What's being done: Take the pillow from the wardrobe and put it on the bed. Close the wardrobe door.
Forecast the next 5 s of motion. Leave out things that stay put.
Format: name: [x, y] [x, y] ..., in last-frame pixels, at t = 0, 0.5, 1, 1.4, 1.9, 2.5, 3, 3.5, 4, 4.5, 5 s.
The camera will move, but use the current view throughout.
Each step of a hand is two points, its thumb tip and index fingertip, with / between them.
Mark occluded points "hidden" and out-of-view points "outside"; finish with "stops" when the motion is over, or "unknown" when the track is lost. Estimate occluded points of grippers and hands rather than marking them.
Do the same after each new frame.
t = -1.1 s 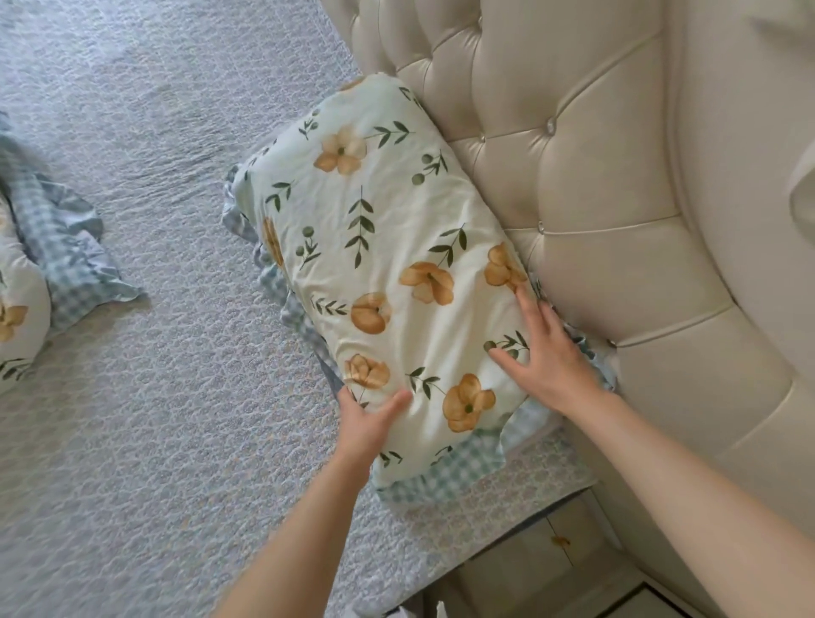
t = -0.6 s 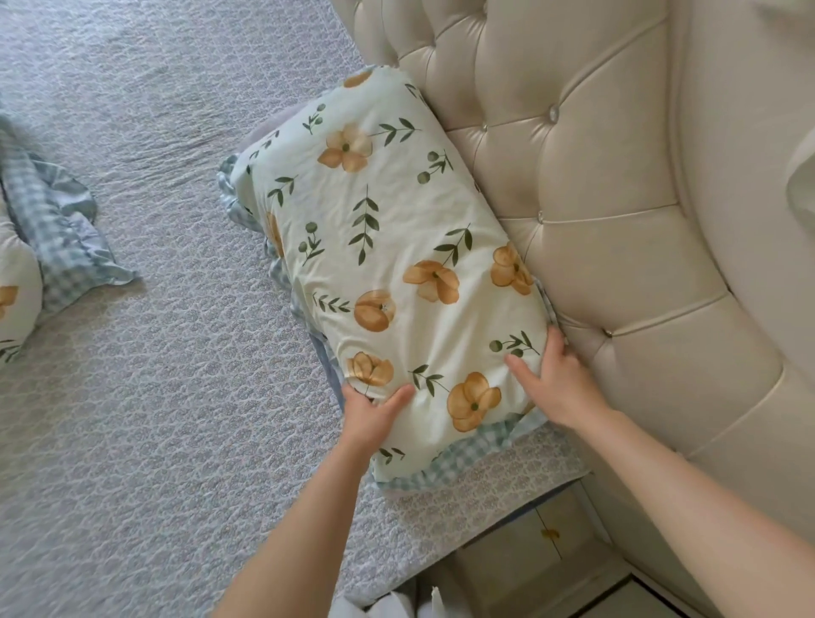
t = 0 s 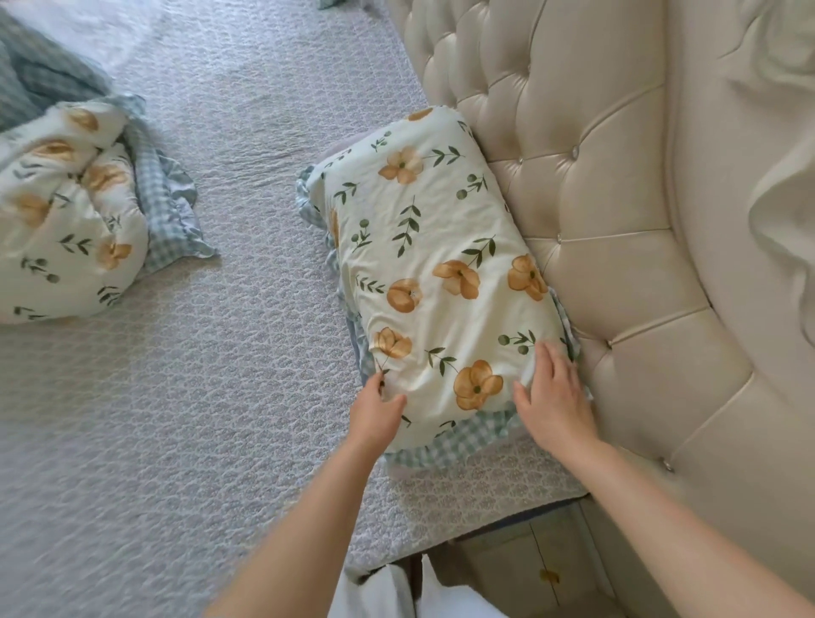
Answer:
floral pillow with blue checked ruffle: [436, 275] [435, 259] [435, 259] hidden hidden hidden hidden hidden hidden hidden hidden
left hand: [403, 394]/[381, 368] [316, 543]/[321, 520] outside outside unknown
right hand: [515, 379]/[544, 337] [422, 481]/[415, 438] outside outside unknown

